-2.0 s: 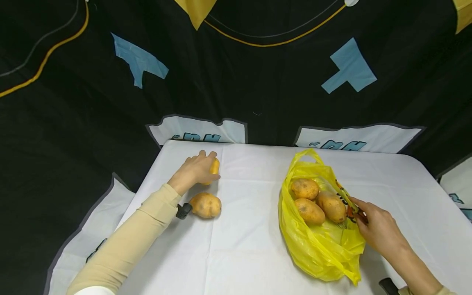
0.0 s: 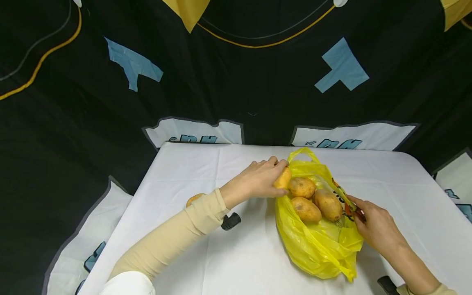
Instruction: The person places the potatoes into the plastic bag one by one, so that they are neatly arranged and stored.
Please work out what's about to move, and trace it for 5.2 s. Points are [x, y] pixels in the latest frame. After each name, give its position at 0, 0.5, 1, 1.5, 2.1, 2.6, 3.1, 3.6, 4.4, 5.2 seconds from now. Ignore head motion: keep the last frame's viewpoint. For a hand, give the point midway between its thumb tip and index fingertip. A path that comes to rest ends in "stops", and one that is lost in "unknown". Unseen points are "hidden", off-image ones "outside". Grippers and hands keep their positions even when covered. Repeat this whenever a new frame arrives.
smooth yellow-orange potato: [282, 178] [305, 188] [316, 199] [331, 214] [338, 227] [333, 238] [325, 232] [319, 232] stops
left hand: [281, 179] [302, 190] [315, 200] [330, 214] [335, 228] [335, 234] [327, 224] [303, 203] [248, 190] [225, 194]

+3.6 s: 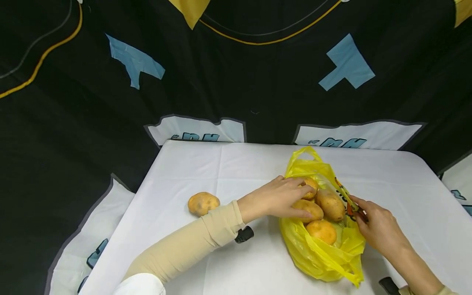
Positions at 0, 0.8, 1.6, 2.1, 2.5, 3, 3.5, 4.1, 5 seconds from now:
tan potato with dark spots: [204, 204] [204, 204] [204, 204] [207, 208] [206, 206] [232, 192] [255, 188] [287, 191] [327, 201]
left hand: [305, 203] [250, 189] [227, 193] [216, 207] [208, 208] [233, 194] [256, 189] [288, 190] [321, 202]

